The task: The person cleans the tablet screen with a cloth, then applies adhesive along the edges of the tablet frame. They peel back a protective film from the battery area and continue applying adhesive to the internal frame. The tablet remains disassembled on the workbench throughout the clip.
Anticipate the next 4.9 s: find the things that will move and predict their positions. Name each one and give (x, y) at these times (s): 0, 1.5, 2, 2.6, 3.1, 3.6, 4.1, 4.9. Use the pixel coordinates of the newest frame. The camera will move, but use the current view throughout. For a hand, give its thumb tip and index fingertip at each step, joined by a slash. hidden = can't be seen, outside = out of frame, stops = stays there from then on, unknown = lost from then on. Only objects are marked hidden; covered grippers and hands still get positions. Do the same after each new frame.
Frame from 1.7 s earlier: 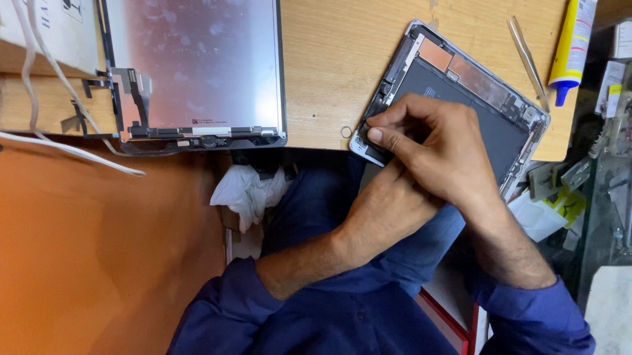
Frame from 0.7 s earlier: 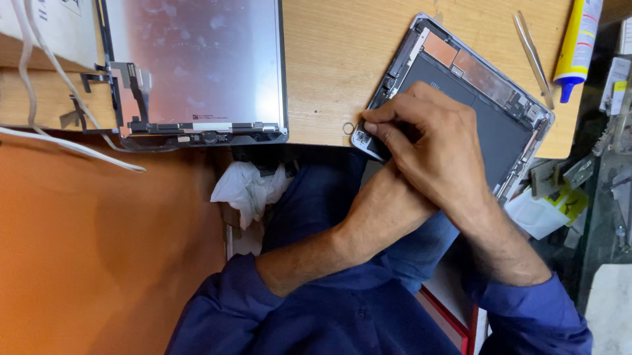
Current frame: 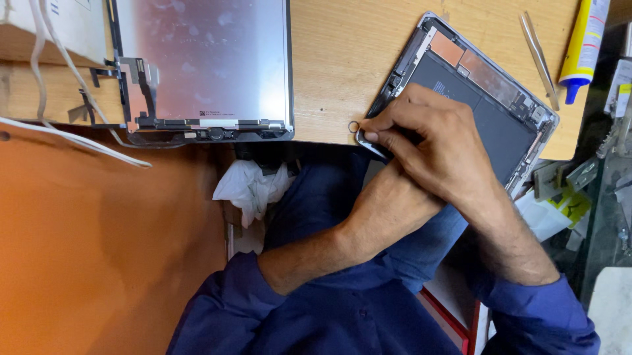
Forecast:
opened tablet body with battery: (461, 111) (458, 114) (461, 116) (456, 117) (469, 126) (456, 132) (425, 130) (431, 121)
small dark scraper blade: (361, 132) (357, 129) hidden hidden (546, 214) (552, 136) (531, 90) outside
yellow glue tube with blue cap: (585, 41) (585, 41) (585, 41) (585, 41) (585, 41) (630, 32) outside outside
metal tweezers: (539, 59) (539, 59) (539, 59) (539, 59) (539, 59) (577, 46) (588, 25) (588, 25)
left hand: (433, 193)/(434, 183) (435, 192)/(438, 180) (444, 196)/(455, 167) (447, 204)/(458, 168) (395, 195)/(359, 137) (396, 236)/(375, 186) (376, 190)/(405, 172) (381, 200)/(412, 165)
right hand: (371, 138)/(370, 121) (371, 136)/(369, 122) (380, 143)/(371, 131) (419, 148)/(413, 137) (567, 214)/(567, 214) (561, 139)/(571, 135) (546, 90)/(556, 82) outside

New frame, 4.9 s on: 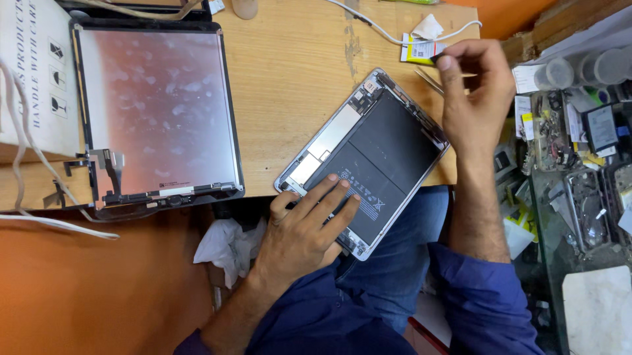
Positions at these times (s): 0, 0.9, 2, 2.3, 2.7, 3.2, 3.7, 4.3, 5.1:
small dark scraper blade: (436, 58) (373, 69) (351, 42) stops
translucent squeeze bottle with nozzle: (244, 7) hidden hidden hidden (204, 31) (240, 19) (347, 57) (389, 166) (325, 160)
left hand: (340, 235)/(355, 201) (345, 215)/(353, 199) (346, 215)/(350, 200) (347, 214)/(349, 199) (346, 217)/(349, 202) (346, 217)/(350, 201) (342, 217)/(347, 197) (324, 241)/(315, 230) (328, 215)/(316, 202)
right hand: (441, 59)/(447, 56) (378, 65)/(384, 61) (363, 34)/(371, 22) (278, 34)/(296, 12) (232, 26)/(253, 22) (264, 27)/(267, 6) (354, 89)/(358, 36) (394, 183)/(404, 149) (347, 180)/(334, 148)

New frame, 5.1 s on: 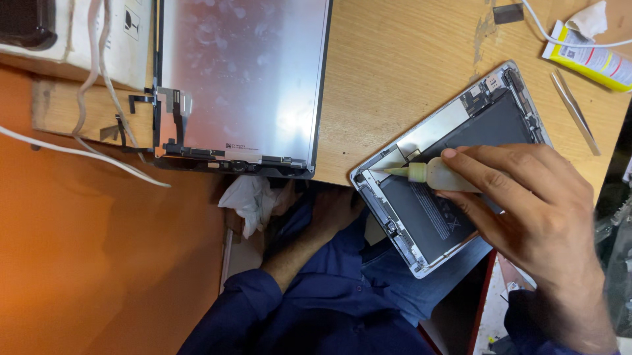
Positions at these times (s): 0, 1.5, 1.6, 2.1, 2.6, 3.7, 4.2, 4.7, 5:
translucent squeeze bottle with nozzle: (449, 175) (464, 163) (467, 162) (481, 152) (515, 129) (596, 85) outside outside outside
left hand: (365, 199)/(356, 182) (360, 200)/(354, 178) (361, 200)/(354, 177) (360, 201)/(355, 180) (362, 201)/(355, 180) (364, 198)/(357, 184) (363, 197)/(355, 188) (363, 189)/(357, 176) (359, 186)/(356, 182)
right hand: (443, 194)/(448, 155) (464, 181)/(462, 138) (466, 178)/(465, 137) (479, 166)/(483, 129) (507, 146)/(519, 106) (577, 111)/(609, 73) (604, 110)/outside outside outside

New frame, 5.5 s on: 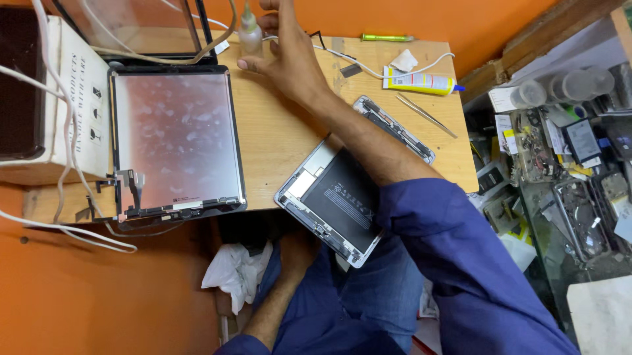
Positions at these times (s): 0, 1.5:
opened tablet body with battery: (346, 185) (355, 176)
small dark scraper blade: (351, 70) (367, 98)
left hand: (319, 232)/(314, 228) (324, 257)/(336, 237)
right hand: (241, 58)/(261, 6) (372, 102)/(376, 93)

